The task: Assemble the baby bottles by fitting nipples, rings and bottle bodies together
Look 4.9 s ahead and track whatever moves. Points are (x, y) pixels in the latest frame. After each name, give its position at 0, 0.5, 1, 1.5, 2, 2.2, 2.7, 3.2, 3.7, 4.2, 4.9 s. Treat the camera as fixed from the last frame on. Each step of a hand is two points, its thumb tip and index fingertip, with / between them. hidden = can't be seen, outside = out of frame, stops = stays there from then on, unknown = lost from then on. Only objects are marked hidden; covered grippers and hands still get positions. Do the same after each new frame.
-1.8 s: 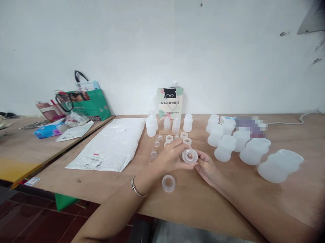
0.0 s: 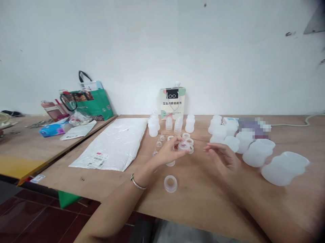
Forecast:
clear ring with nipple: (183, 146) (184, 145) (181, 141) (181, 137) (183, 139) (184, 138) (185, 136) (185, 139) (184, 138) (184, 141) (191, 149)
frosted bottle body: (230, 146) (228, 149) (212, 149) (196, 150) (199, 152) (198, 151) (197, 153) (200, 156) (197, 151) (194, 157) (202, 176)
left hand: (189, 151)/(184, 144) (189, 151)/(186, 146) (187, 143)/(185, 139) (183, 139)/(185, 135) (186, 145)/(186, 137) (186, 142)/(189, 134) (186, 144)/(186, 131) (186, 142)/(187, 135) (186, 140)/(187, 134) (189, 145)/(190, 140) (192, 155)/(201, 154)
right hand: (211, 151)/(210, 145) (222, 155)/(242, 150) unknown

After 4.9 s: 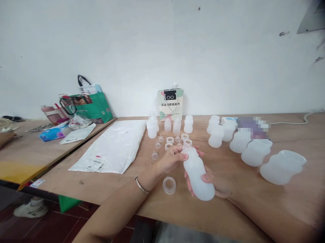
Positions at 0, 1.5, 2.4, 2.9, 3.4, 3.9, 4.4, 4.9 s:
clear ring with nipple: (187, 150) (189, 148) (189, 146) (164, 130) (143, 129) stops
frosted bottle body: (199, 177) (189, 159) (189, 159) (172, 139) (146, 138) stops
clear dome cap: hidden (176, 106) (191, 144) (162, 127) (142, 126) stops
translucent screw ring: (170, 185) (170, 185) (170, 185) (170, 185) (170, 185) (170, 185) (169, 185) (177, 159)
left hand: (188, 156)/(198, 155) (183, 111)/(181, 100) (197, 154)/(196, 138) (174, 139)/(169, 131) (150, 134)/(143, 131) (149, 131)/(144, 126) (157, 172)/(159, 163) (148, 171)/(158, 169)
right hand: (201, 177)/(186, 176) (183, 166)/(186, 149) (182, 166)/(185, 150) (182, 169)/(188, 153) (182, 168)/(188, 154) (183, 166)/(187, 156) (177, 201)/(165, 183) (182, 159)/(175, 157)

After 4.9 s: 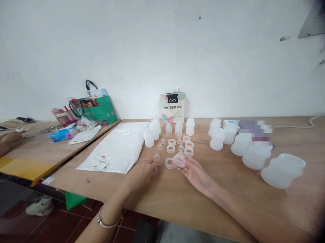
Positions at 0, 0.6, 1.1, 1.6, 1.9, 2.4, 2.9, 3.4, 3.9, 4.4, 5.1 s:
translucent screw ring: (179, 161) (187, 156) (189, 155) (188, 156) (188, 155) (188, 155) (185, 155) (186, 158) (184, 155) (186, 161) (187, 159)
clear silicone nipple: (155, 169) (160, 160) (183, 153) (187, 155) (187, 155) (187, 156) (185, 156) (185, 159) (184, 154) (186, 160) (187, 157)
left hand: (151, 171)/(160, 169) (160, 161)/(169, 157) (187, 157)/(190, 154) (188, 164)/(189, 157) (190, 164)/(191, 155) (190, 164)/(188, 154) (188, 162)/(186, 151) (189, 166)/(184, 154) (190, 163)/(181, 152) (191, 167)/(184, 156) (187, 167)/(186, 156)
right hand: (183, 160)/(177, 159) (190, 151)/(181, 155) (192, 151)/(184, 155) (192, 152)/(186, 153) (191, 152)/(186, 152) (188, 158)/(187, 155) (187, 159)/(187, 155) (186, 162)/(187, 158) (187, 160)/(188, 159) (186, 163)/(187, 160) (189, 154)/(190, 154)

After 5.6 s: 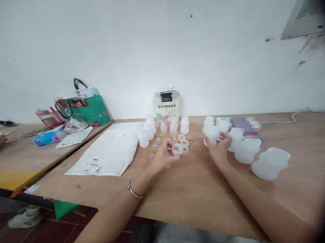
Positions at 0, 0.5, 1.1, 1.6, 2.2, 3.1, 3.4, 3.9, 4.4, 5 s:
translucent screw ring: (177, 149) (176, 145) (174, 144) (175, 148) (180, 142) (181, 141) (181, 141) (179, 147) (181, 150) (185, 147)
clear silicone nipple: (177, 148) (175, 144) (170, 143) (171, 146) (176, 138) (178, 137) (177, 137) (176, 143) (178, 146) (184, 142)
frosted bottle body: (211, 136) (202, 141) (187, 152) (189, 156) (192, 154) (193, 155) (192, 156) (192, 164) (195, 167) (185, 159)
left hand: (181, 156)/(174, 148) (180, 149)/(177, 142) (178, 146)/(176, 145) (180, 151)/(178, 149) (177, 149)/(177, 136) (175, 144)/(174, 136) (176, 145)/(175, 136) (182, 149)/(186, 147) (183, 154)/(189, 147) (167, 137)/(169, 133)
right hand: (206, 138)/(221, 132) (197, 144)/(205, 137) (187, 158)/(186, 145) (189, 162)/(188, 149) (189, 161)/(190, 149) (189, 160)/(190, 149) (190, 160)/(189, 149) (190, 159)/(185, 162) (196, 162)/(188, 168) (183, 163)/(184, 151)

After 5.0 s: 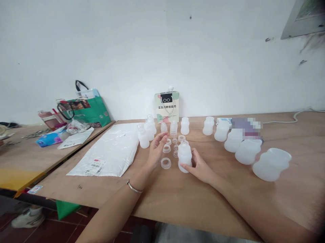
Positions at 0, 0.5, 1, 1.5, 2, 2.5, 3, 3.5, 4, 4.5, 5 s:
translucent screw ring: (184, 148) (184, 150) (184, 150) (183, 146) (186, 150) (186, 150) (176, 141) (135, 139) (136, 139) hidden hidden
clear silicone nipple: (184, 143) (184, 146) (184, 146) (183, 142) (187, 144) (187, 144) (174, 134) hidden hidden hidden hidden
frosted bottle body: (185, 159) (185, 160) (185, 160) (185, 159) (185, 161) (186, 161) (180, 152) (139, 149) stops
clear dome cap: hidden hidden (172, 114) (182, 142) (187, 145) (187, 146) (174, 135) (133, 135) (134, 135) hidden hidden
left hand: (166, 138)/(169, 134) (178, 122)/(173, 115) (176, 114)/(173, 111) (186, 148)/(189, 136) (192, 152)/(196, 140) (191, 152)/(193, 142) (182, 150)/(175, 127) (142, 142)/(133, 134) (143, 141)/(131, 132) (145, 118)/(144, 115) (145, 120)/(146, 120)

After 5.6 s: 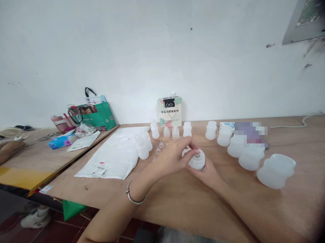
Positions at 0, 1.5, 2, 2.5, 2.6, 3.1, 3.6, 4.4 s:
frosted bottle with nipple: (197, 159) (190, 166) (191, 166) (192, 167) (194, 169) (191, 167) (154, 129) (152, 135)
clear dome cap: hidden (168, 125) (188, 147) (193, 156) (195, 157) (193, 157) (150, 118) (150, 125)
left hand: (196, 149)/(197, 148) (169, 125)/(167, 121) (193, 152)/(195, 142) (198, 164)/(200, 149) (198, 164)/(201, 150) (197, 163)/(198, 145) (154, 120)/(150, 114) (153, 130)/(150, 123)
right hand: (187, 166)/(190, 153) (185, 171)/(184, 155) (185, 171)/(184, 157) (186, 173)/(184, 157) (186, 173)/(185, 157) (185, 173)/(186, 156) (186, 168)/(187, 161) (185, 167)/(185, 164)

